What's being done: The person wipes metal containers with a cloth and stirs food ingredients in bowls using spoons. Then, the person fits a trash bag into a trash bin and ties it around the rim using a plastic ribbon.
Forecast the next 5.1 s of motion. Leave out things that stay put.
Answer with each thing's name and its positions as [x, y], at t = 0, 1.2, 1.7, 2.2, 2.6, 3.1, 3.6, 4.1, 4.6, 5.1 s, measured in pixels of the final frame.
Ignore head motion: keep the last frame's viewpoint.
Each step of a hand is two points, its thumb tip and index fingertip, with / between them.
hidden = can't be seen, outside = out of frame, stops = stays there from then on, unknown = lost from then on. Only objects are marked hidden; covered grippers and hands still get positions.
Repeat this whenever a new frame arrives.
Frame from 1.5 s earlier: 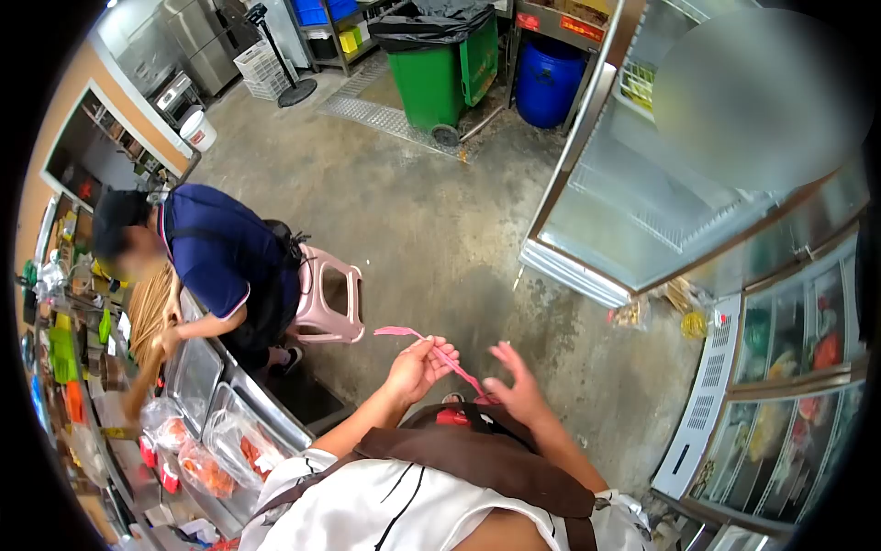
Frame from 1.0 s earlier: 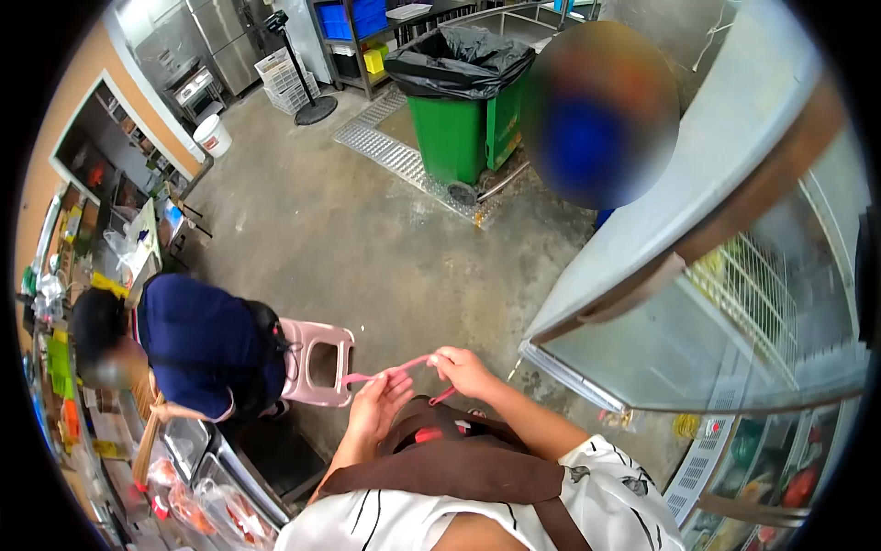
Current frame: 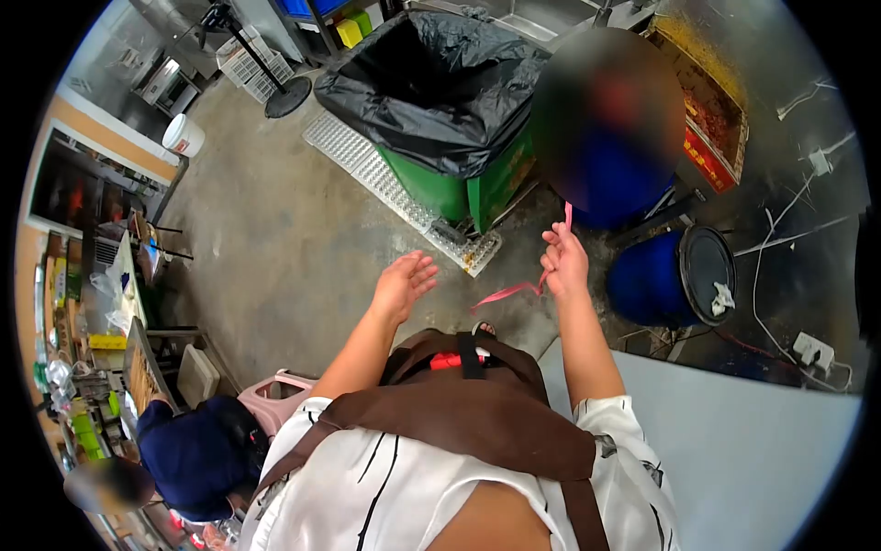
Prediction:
pink plastic ribbon: [548, 273] [562, 96] [566, 63] [563, 75] [568, 78] [545, 136] [511, 147] [503, 131] [493, 139] [509, 124]
black trash bag: [434, 90] [454, 85] [451, 65] [454, 77] [454, 78] [453, 80] [446, 75] [443, 76] [445, 74] [448, 70]
left hand: [417, 254]/[424, 252] [441, 144]/[447, 146] [448, 99]/[454, 98] [437, 150]/[446, 148] [465, 136]/[468, 133] [481, 125]/[483, 124] [481, 135]/[463, 144] [453, 139]/[469, 138] [470, 116]/[471, 104] [464, 106]/[468, 105]
right hand: [568, 225]/[556, 224] [550, 66]/[551, 69] [547, 25]/[552, 30] [557, 42]/[557, 43] [563, 47]/[562, 50] [555, 131]/[554, 138] [481, 128]/[491, 141] [483, 117]/[483, 128] [491, 119]/[500, 145] [497, 109]/[500, 117]

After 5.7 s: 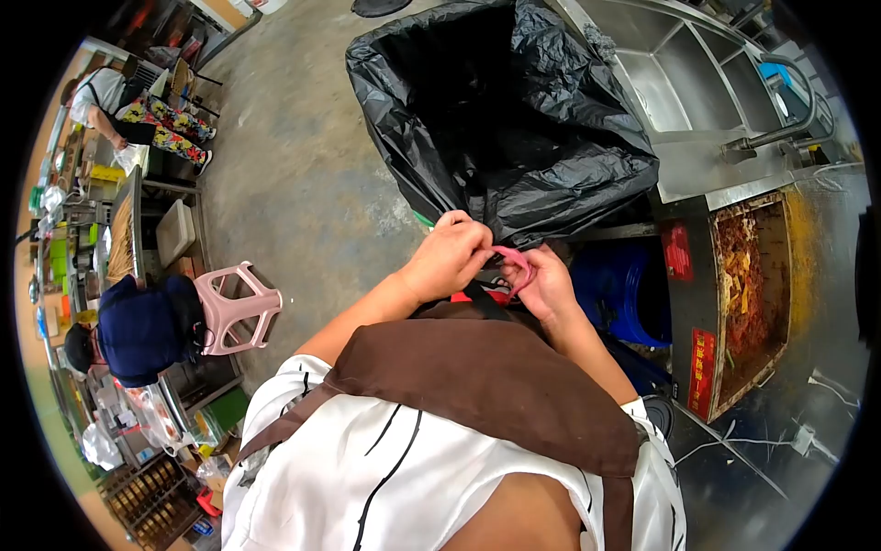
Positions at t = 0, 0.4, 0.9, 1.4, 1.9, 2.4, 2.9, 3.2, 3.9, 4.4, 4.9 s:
pink plastic ribbon: [512, 259] [511, 248] [496, 237] [495, 210] [493, 206] [489, 211] [480, 227] [473, 228] [471, 238] [457, 220] [471, 224]
black trash bag: [501, 121] [506, 118] [502, 115] [498, 109] [499, 107] [494, 108] [485, 110] [487, 107] [482, 114] stops
left hand: [486, 254]/[483, 246] [491, 254]/[490, 247] [497, 253]/[506, 240] [490, 211]/[499, 217] [484, 195]/[488, 198] [478, 206]/[482, 204] [471, 227]/[477, 223] [468, 215]/[477, 207] [428, 236]/[425, 236] [412, 193]/[413, 219] [412, 228]/[419, 236]
right hand: [524, 246]/[520, 242] [530, 258]/[533, 252] [508, 231]/[506, 222] [495, 254]/[491, 239] [497, 254]/[495, 244] [497, 269]/[488, 251] [491, 205]/[482, 199] [490, 214]/[480, 207] [532, 250]/[534, 245] [520, 188]/[523, 213] [536, 221]/[539, 225]

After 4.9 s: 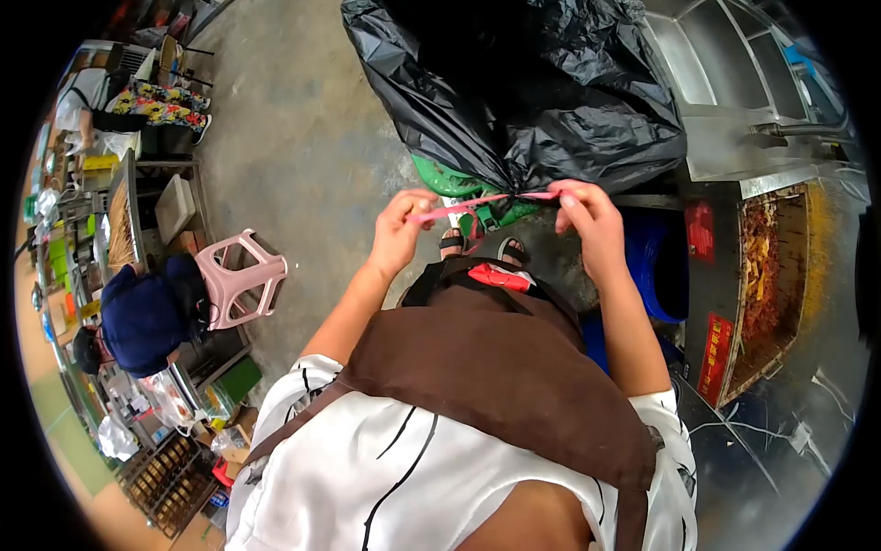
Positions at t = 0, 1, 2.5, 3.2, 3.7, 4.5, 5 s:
pink plastic ribbon: [493, 198] [495, 208] [645, 197] [677, 168] [667, 99] [698, 140] [701, 85]
black trash bag: [516, 80] [519, 115] [611, 86] [595, 53] [596, 47] [616, 36] [617, 25]
left hand: [425, 201]/[433, 210] [467, 251]/[460, 226] [636, 174]/[650, 154] [656, 163]/[647, 149] [650, 158]/[644, 148] [675, 132]/[672, 120] [683, 123]/[678, 103]
right hand: [567, 199]/[569, 203] [478, 244]/[477, 251] [670, 193]/[673, 201] [688, 139]/[677, 135] [672, 103]/[672, 100] [703, 128]/[694, 115] [695, 101]/[688, 97]

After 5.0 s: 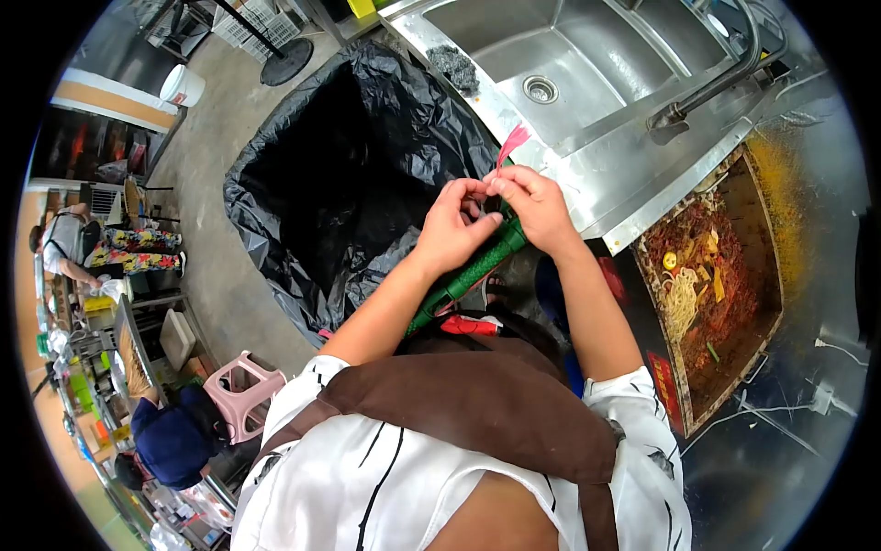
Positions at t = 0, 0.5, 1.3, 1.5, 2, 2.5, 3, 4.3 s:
pink plastic ribbon: [504, 157] [487, 165] [510, 256] [521, 208] [463, 192] [484, 222] [472, 201] [472, 221]
left hand: [496, 214]/[487, 192] [489, 223]/[484, 192] [485, 197]/[490, 173] [484, 195]/[490, 189] [490, 202]/[486, 184] [488, 191]/[486, 172] [485, 196]/[496, 196] [464, 217]/[482, 193]
right hand: [498, 185]/[492, 182] [496, 176]/[491, 167] [494, 188]/[490, 184] [508, 162]/[500, 155] [469, 172]/[454, 169] [493, 186]/[489, 175] [491, 191]/[490, 191] [504, 198]/[510, 195]

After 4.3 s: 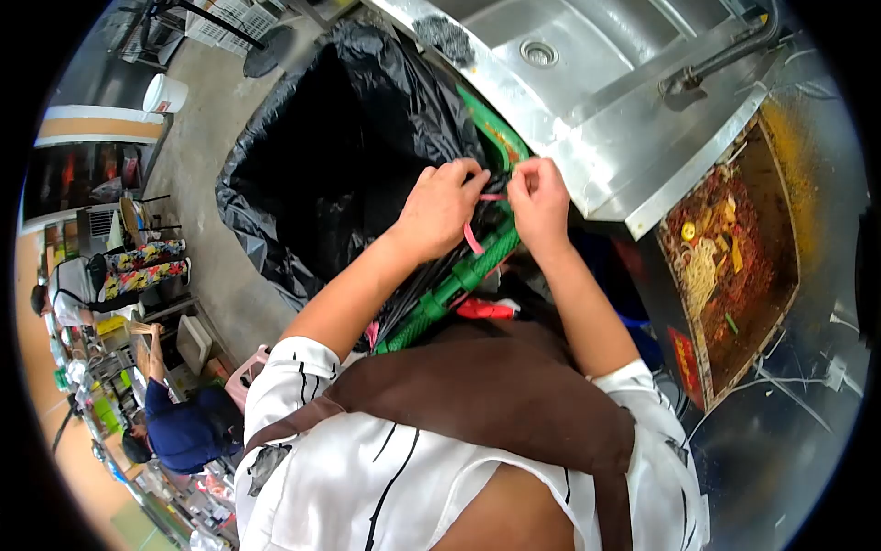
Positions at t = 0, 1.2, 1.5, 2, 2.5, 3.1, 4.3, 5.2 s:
pink plastic ribbon: [482, 207] [515, 198] [520, 194] [516, 190] [516, 191] [513, 189] [517, 203] [503, 196]
left hand: [473, 204]/[490, 175] [520, 160]/[509, 166] [519, 181]/[504, 172] [511, 188]/[501, 182] [506, 193]/[502, 186] [505, 190]/[500, 190] [495, 199]/[501, 184] [498, 199]/[497, 185]
right hand: [515, 177]/[521, 175] [501, 235]/[504, 229] [503, 236]/[504, 224] [523, 196]/[531, 200] [525, 200]/[531, 200] [508, 212]/[517, 206] [537, 218]/[544, 216] [509, 197]/[517, 173]

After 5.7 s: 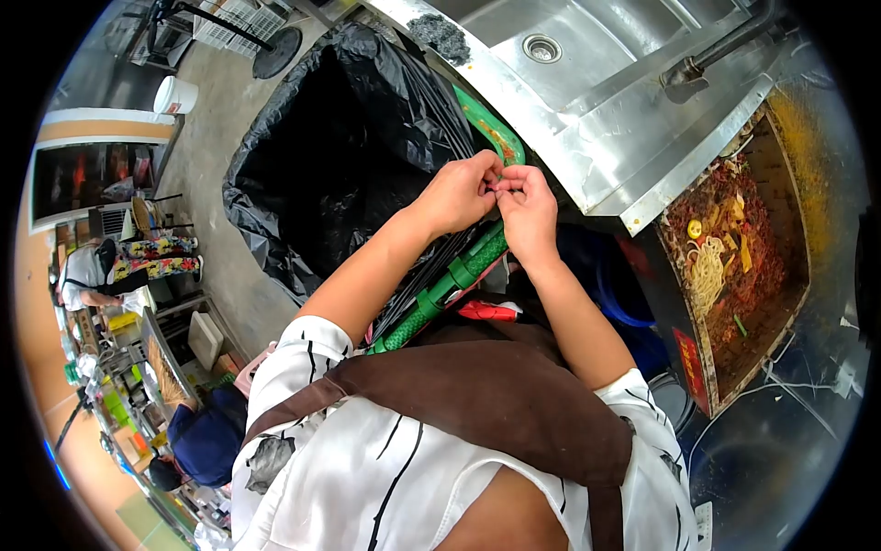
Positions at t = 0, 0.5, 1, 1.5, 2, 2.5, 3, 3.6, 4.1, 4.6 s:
pink plastic ribbon: [493, 187] [490, 185] [497, 189] [499, 188] [495, 190] [488, 197] [485, 202] [511, 192] [518, 199] [525, 205]
left hand: [492, 195]/[496, 173] [489, 194]/[491, 174] [492, 198]/[490, 189] [490, 189]/[485, 186] [473, 183]/[468, 183] [465, 198]/[466, 198] [462, 206]/[464, 209] [449, 199]/[454, 209] [465, 202]/[468, 211] [477, 205]/[481, 214]
right hand: [501, 192]/[505, 173] [497, 193]/[504, 174] [503, 188]/[504, 172] [491, 208]/[504, 185] [514, 203]/[524, 208] [511, 202]/[516, 199] [515, 204]/[523, 202] [536, 187]/[535, 187] [535, 195]/[532, 194] [546, 216]/[548, 215]

